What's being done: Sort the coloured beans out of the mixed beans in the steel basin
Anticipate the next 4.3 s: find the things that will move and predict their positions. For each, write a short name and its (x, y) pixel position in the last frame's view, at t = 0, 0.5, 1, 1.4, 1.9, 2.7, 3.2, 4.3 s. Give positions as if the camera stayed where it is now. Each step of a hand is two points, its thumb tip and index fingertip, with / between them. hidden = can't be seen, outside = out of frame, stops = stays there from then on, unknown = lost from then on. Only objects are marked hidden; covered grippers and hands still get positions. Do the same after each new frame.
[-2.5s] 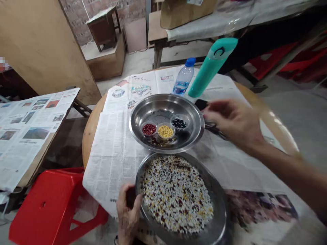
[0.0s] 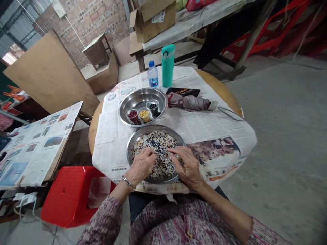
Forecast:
left hand: (154, 160)/(159, 160) (161, 156)/(166, 157) (154, 166)/(152, 157) (164, 161)/(168, 162) (156, 168)/(158, 165) (154, 160)/(148, 144) (170, 147)/(169, 136) (145, 146)/(149, 146)

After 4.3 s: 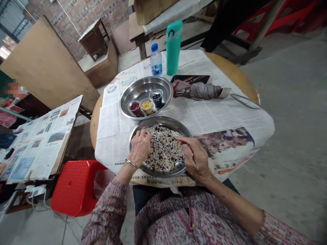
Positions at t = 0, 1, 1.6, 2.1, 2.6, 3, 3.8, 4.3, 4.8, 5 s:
left hand: (148, 140)/(152, 140) (169, 164)/(174, 164) (165, 150)/(170, 149) (176, 157)/(181, 155) (158, 151)/(151, 137) (168, 141)/(173, 140) (178, 159)/(183, 151) (151, 146)/(152, 146) (161, 144)/(164, 139) (149, 147)/(154, 148)

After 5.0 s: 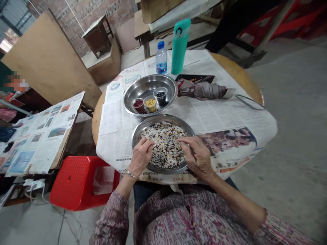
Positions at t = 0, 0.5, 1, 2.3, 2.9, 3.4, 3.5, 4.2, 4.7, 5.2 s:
left hand: (152, 144)/(156, 145) (147, 153)/(147, 160) (147, 153)/(147, 156) (146, 153)/(147, 157) (146, 152)/(147, 157) (146, 152)/(147, 158) (146, 152)/(147, 158) (146, 152)/(147, 158) (145, 152)/(146, 158) (144, 152)/(146, 156)
right hand: (182, 144)/(177, 142) (173, 161)/(177, 165) (147, 144)/(144, 135) (173, 143)/(168, 140) (144, 145)/(142, 145) (158, 135)/(157, 134) (157, 128)/(156, 128) (158, 152)/(152, 153) (154, 150)/(151, 146) (163, 136)/(161, 137)

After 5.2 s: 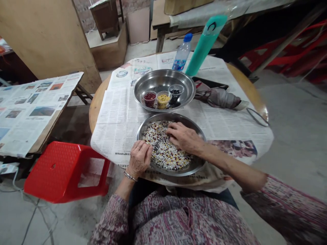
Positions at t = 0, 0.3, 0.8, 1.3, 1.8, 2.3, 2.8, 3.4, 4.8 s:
left hand: (151, 148)/(152, 152) (152, 148)/(152, 153) (152, 148)/(153, 144) (154, 149)/(156, 149) (157, 152)/(155, 156) (155, 150)/(154, 152) (155, 150)/(154, 153) (156, 151)/(154, 154) (148, 94)/(149, 94)
right hand: (171, 135)/(167, 135) (179, 154)/(173, 154) (150, 139)/(147, 131) (172, 159)/(168, 161) (176, 127)/(171, 126) (151, 142)/(148, 142) (174, 140)/(171, 140) (166, 128)/(161, 127) (188, 154)/(182, 150)

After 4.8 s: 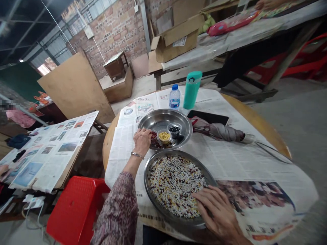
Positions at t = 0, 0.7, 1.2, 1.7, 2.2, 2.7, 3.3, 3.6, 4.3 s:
left hand: (151, 135)/(152, 134) (153, 135)/(155, 137) (153, 134)/(156, 135) (163, 183)/(165, 189) (175, 186)/(180, 188) (177, 183)/(164, 163) (184, 207)/(183, 205) (177, 207)/(170, 211) (173, 204)/(170, 208)
right hand: (199, 201)/(191, 196) (199, 200)/(192, 196) (200, 200)/(192, 197) (200, 200)/(193, 198) (201, 201)/(193, 198) (200, 200)/(193, 198) (196, 200)/(191, 196) (177, 174)/(176, 165) (185, 206)/(177, 208)

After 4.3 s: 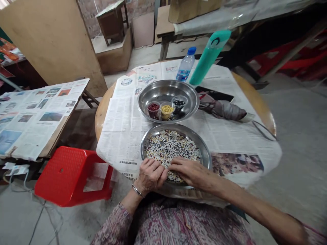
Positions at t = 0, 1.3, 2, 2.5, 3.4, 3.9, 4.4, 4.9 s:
left hand: (166, 169)/(163, 173) (165, 169)/(166, 166) (163, 168)/(164, 165) (161, 168)/(162, 163) (162, 167)/(163, 165) (162, 167)/(163, 165) (157, 153)/(160, 145) (161, 157)/(167, 151)
right hand: (177, 171)/(168, 173) (182, 158)/(177, 150) (165, 146)/(164, 139) (163, 160)/(157, 161) (180, 169)/(174, 156) (177, 141)/(170, 138) (177, 149)/(169, 144) (176, 158)/(166, 152)

